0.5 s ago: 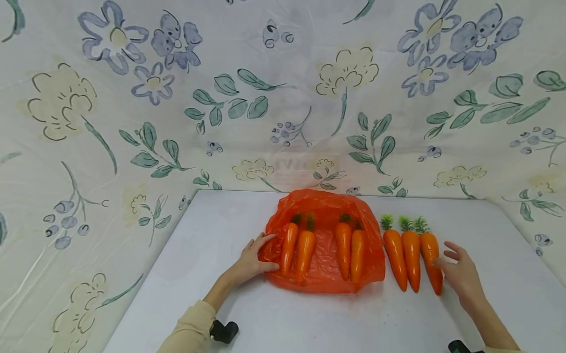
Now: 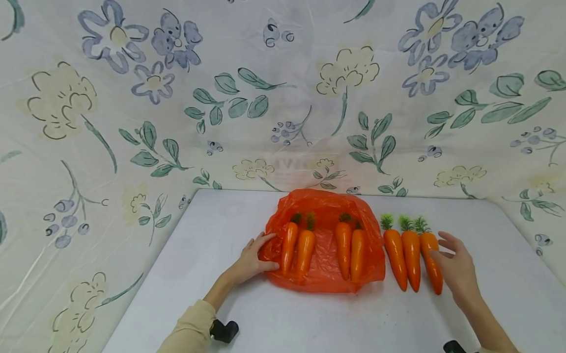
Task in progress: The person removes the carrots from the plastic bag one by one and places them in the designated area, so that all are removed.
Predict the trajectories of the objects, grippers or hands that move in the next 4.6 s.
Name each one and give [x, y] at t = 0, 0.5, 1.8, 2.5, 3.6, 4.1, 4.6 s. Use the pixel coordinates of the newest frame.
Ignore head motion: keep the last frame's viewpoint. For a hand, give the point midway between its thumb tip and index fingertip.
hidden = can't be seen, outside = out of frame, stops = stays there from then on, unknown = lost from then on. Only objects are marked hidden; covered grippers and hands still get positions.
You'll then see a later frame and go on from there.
right hand: [419, 238] [401, 236] [363, 228] [342, 229] [308, 239] [299, 239] [291, 242]

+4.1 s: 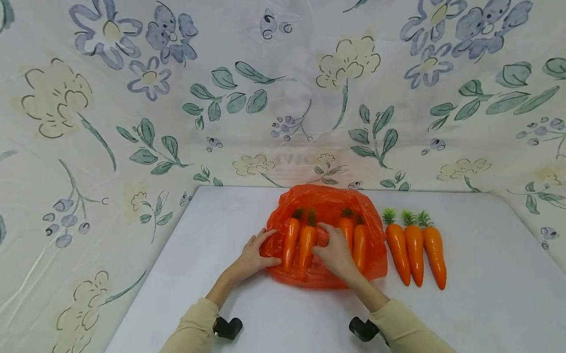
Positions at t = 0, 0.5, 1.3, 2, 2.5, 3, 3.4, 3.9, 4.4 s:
orange toy carrot: [306, 248] [306, 248] [305, 245] [307, 246] [312, 246] [319, 245] [327, 241] [331, 244] [333, 249]
right hand: [301, 235] [292, 238] [288, 241] [290, 242] [295, 241] [301, 236] [312, 225] [316, 228] [317, 232]

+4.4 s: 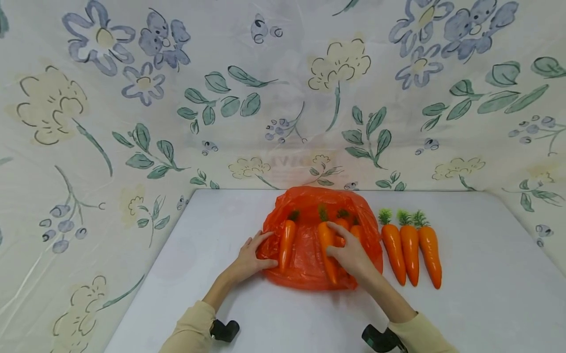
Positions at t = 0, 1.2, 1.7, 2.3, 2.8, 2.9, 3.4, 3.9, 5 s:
orange toy carrot: [328, 250] [338, 247] [353, 239] [367, 232] [383, 232] [386, 232] [409, 233] [429, 231] [450, 252]
right hand: [312, 234] [321, 236] [337, 229] [353, 220] [370, 218] [374, 219] [396, 219] [416, 216] [439, 238]

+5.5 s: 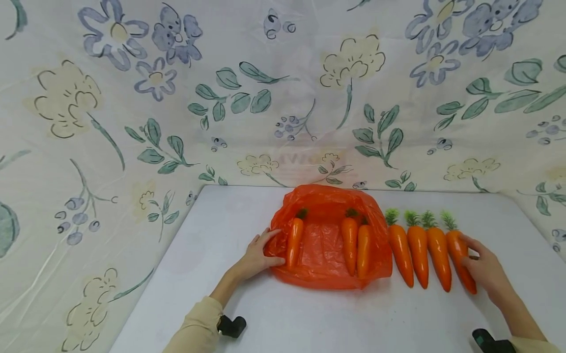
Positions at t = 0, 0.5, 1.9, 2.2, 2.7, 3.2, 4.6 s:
right hand: [445, 245] [445, 243] [422, 228] [404, 227] [382, 228] [358, 223] [298, 224]

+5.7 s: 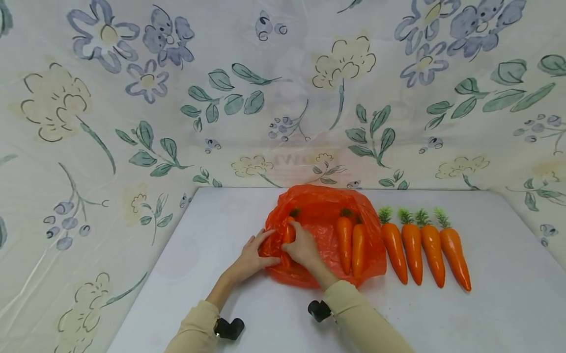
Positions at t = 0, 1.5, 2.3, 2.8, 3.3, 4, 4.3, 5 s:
orange toy carrot: [288, 241] [299, 239] [308, 235] [310, 236] [315, 238] [321, 240] [336, 224] [385, 208]
right hand: [272, 231] [283, 231] [293, 229] [297, 232] [303, 235] [311, 240] [326, 225] [375, 208]

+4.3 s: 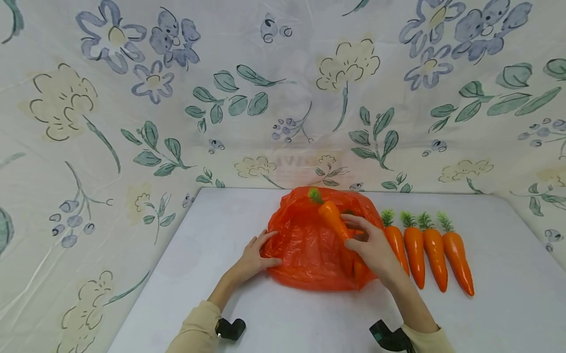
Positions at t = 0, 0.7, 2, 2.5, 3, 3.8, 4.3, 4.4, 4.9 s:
orange toy carrot: [338, 226] [388, 211] [474, 243] [478, 256] [474, 256] stops
right hand: [328, 227] [378, 211] [468, 242] [471, 256] [464, 259] [467, 259] [471, 256] [470, 252] [444, 233]

